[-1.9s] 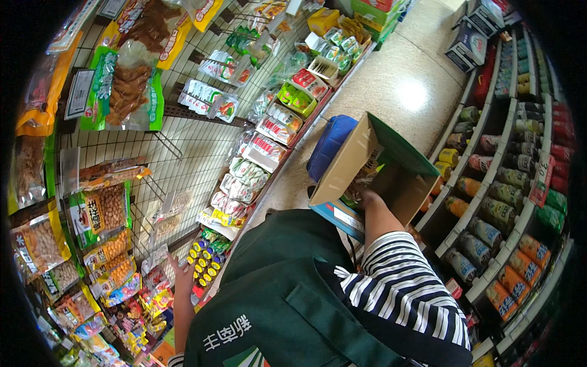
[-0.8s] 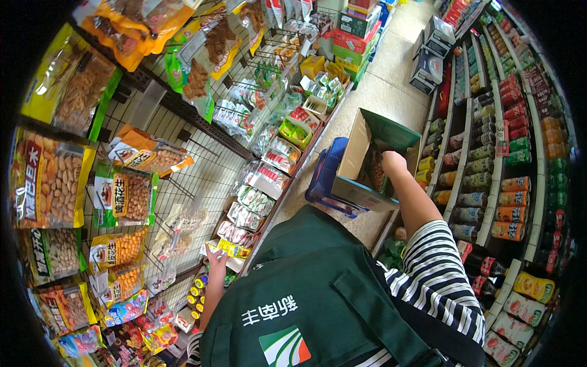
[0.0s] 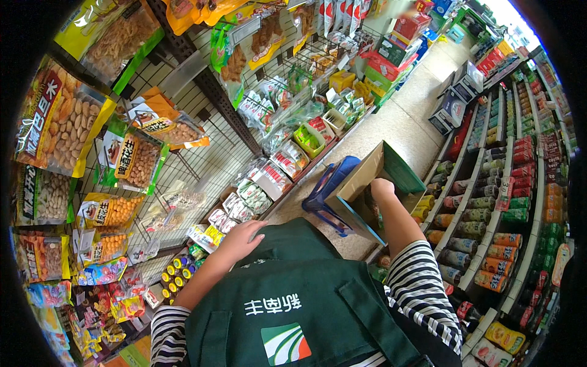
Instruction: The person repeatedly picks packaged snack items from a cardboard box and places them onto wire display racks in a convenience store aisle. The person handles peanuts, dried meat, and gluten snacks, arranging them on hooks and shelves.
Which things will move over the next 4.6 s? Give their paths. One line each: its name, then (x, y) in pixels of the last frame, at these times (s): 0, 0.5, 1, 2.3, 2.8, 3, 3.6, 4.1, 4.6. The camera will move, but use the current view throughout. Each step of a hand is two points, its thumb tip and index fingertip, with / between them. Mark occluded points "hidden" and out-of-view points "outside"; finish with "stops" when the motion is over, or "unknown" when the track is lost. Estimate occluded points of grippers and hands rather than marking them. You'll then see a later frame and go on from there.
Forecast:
green beer peanut bag: (372, 206) (390, 203) (205, 188) (135, 169) (134, 163) stops
orange spicy peanut bag: (165, 125) (165, 125) (165, 125) (165, 125) (167, 126) (163, 130) (177, 173) (201, 207) (213, 206)
left hand: (263, 237)/(266, 223) (251, 228)/(252, 214) (242, 227)/(243, 201) (157, 187)/(148, 184) (164, 196)/(151, 194) (180, 206)/(164, 200) (185, 208)/(181, 193) (211, 235)/(210, 216) (213, 232)/(216, 212)
right hand: (375, 188)/(375, 189) (406, 188)/(408, 186) (299, 192)/(290, 179) (214, 152)/(210, 127) (196, 133)/(203, 126) (195, 133)/(198, 128) (221, 153)/(226, 159) (255, 195)/(254, 200) (270, 191)/(268, 199)

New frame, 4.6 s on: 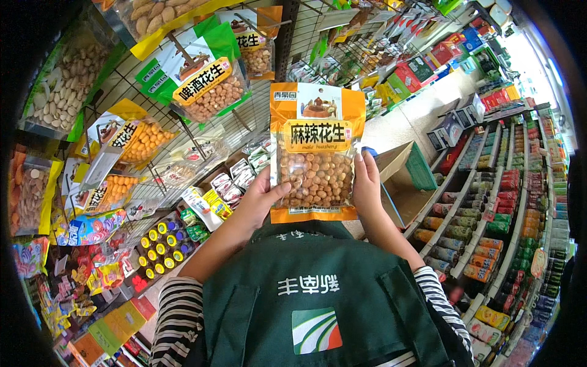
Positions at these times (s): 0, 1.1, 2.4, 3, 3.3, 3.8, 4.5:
orange spicy peanut bag: (316, 152) (430, 146) (380, 192) (383, 189) hidden hidden hidden
orange spicy peanut bag: (254, 46) (254, 46) (254, 46) (237, 50) (240, 50) (268, 66) (338, 119)
left hand: (290, 184)/(289, 164) (416, 203)/(424, 190) (289, 125)/(282, 113) (237, 60)/(204, 74) (239, 62)/(215, 64) (268, 86)/(261, 84) (319, 143)/(313, 134)
right hand: (357, 155)/(351, 161) (400, 142)/(376, 143) (385, 193)/(382, 195) (395, 188)/(393, 189) (407, 181)/(404, 180) (403, 151)/(398, 149) (362, 140)/(353, 131)

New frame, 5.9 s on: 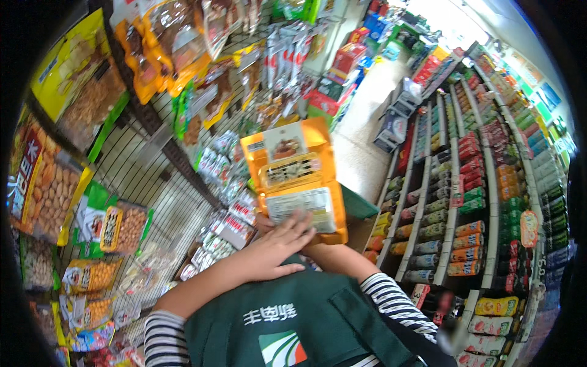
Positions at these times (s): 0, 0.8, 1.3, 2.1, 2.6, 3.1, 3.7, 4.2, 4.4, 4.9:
orange spicy peanut bag: (331, 230) (331, 230) (331, 230) (331, 230) (331, 230) (331, 230) (331, 230) (319, 242) (318, 246) (323, 233)
orange spicy peanut bag: (295, 183) (369, 210) (327, 211) (161, 241) (142, 224) (130, 187) (131, 184) (126, 189) stops
left hand: (302, 266)/(313, 230) (239, 235)/(246, 225) (185, 206)/(174, 189) (182, 251)/(170, 238) (156, 231)/(150, 225) (136, 202)/(134, 200) (139, 207)/(142, 212) (166, 298)/(162, 297) (189, 315)/(172, 316) (215, 291)/(199, 284)
right hand: (287, 194)/(259, 199) (370, 212)/(349, 219) (327, 198)/(309, 214) (200, 216)/(202, 205) (211, 209)/(209, 191) (331, 224)/(332, 221) (329, 239)/(327, 241) (310, 254)/(311, 257) (309, 257)/(311, 260) (316, 247)/(317, 250)

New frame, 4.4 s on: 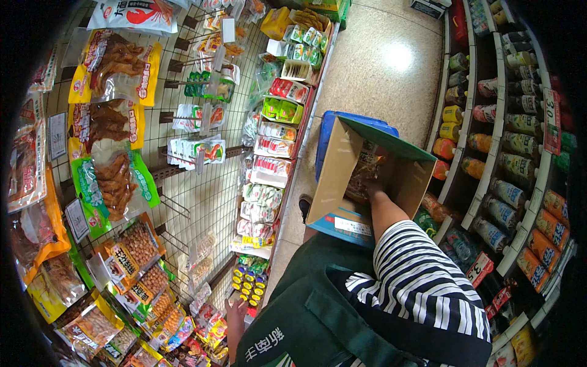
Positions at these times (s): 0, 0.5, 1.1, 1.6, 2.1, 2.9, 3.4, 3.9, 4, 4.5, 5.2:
orange spicy peanut bag: (365, 172) (362, 160) (378, 173) (390, 214) (194, 265) (164, 276) (158, 276) (145, 267) (144, 260) (138, 251) (139, 256)
left hand: (234, 300)/(226, 298) (249, 273)/(237, 265) (245, 256)/(239, 248) (237, 258)/(239, 249) (212, 292)/(205, 258) (180, 285)/(177, 274) (175, 275)/(172, 266) (161, 265)/(160, 258) (159, 259)/(159, 251) (161, 251)/(160, 247) (191, 226)/(181, 210)
right hand: (361, 178)/(365, 179) (364, 171)/(366, 174) (390, 163)/(395, 168) (425, 205)/(420, 173) (272, 273)/(260, 241) (189, 258)/(184, 246) (255, 209)/(253, 200) (273, 201)/(270, 196) (273, 199)/(270, 195) (289, 196)/(288, 194) (333, 217)/(327, 188)

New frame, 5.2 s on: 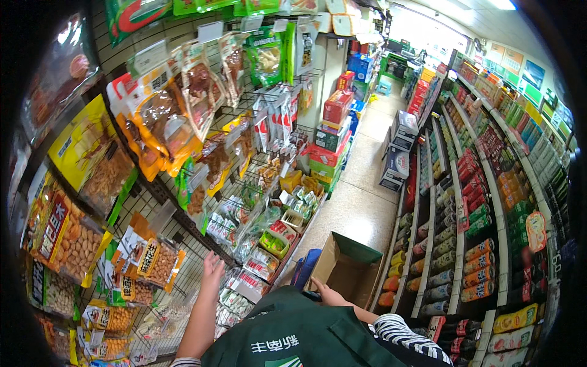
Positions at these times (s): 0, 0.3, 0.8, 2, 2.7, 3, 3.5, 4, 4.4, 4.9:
open cardboard box: (347, 271) (344, 270) (339, 269) (355, 223) (356, 217) (356, 217) (359, 212) stops
green duck feet snack pack: (194, 193) (194, 193) (194, 193) (194, 193) (199, 191) (202, 197) (237, 218) (244, 280) (241, 283) (258, 221)
left hand: (221, 263)/(211, 253) (240, 279)/(230, 271) (224, 293)/(215, 288) (217, 270)/(206, 262) (204, 214)/(200, 215) (203, 215)/(201, 214) (225, 237)/(233, 235) (240, 295)/(237, 283) (240, 297)/(227, 284) (301, 256)/(281, 226)
right hand: (316, 301)/(316, 278) (324, 301)/(320, 280) (322, 298)/(323, 273) (352, 239)/(352, 232) (342, 236)/(341, 233) (347, 233)/(344, 227) (310, 213)/(299, 209) (264, 255)/(260, 255) (260, 253)/(259, 255) (243, 226)/(240, 245)

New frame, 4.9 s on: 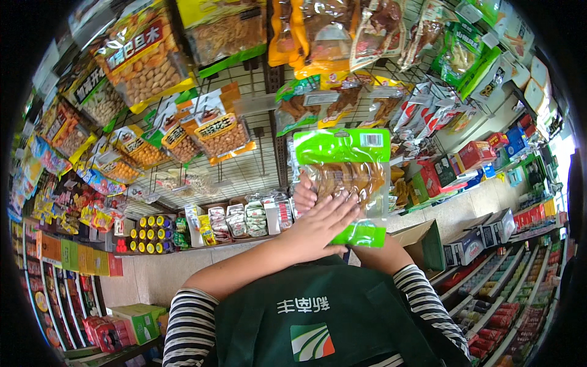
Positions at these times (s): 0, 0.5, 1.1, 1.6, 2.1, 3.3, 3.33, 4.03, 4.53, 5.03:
green duck feet snack pack: (342, 186) (375, 191) (326, 188) (303, 174) (270, 145) (261, 98) stops
green duck feet snack pack: (298, 105) (298, 105) (298, 105) (298, 105) (298, 105) (308, 103) (308, 103) (310, 108) (306, 110) (321, 148)
left hand: (344, 247)/(356, 208) (364, 252)/(384, 223) (312, 190)/(307, 178) (245, 130)/(232, 119) (216, 102)/(233, 94) (246, 181)/(248, 181) (242, 185)/(244, 185) (240, 214)/(243, 214) (251, 211)/(256, 211) (272, 178)/(278, 175)
right hand: (324, 174)/(306, 187) (347, 172)/(336, 177) (344, 178)/(342, 183) (318, 161)/(315, 160) (289, 129)/(286, 129) (299, 115)/(304, 110) (305, 116)/(309, 112) (303, 104)/(324, 93) (321, 112)/(321, 112) (347, 142)/(348, 147)

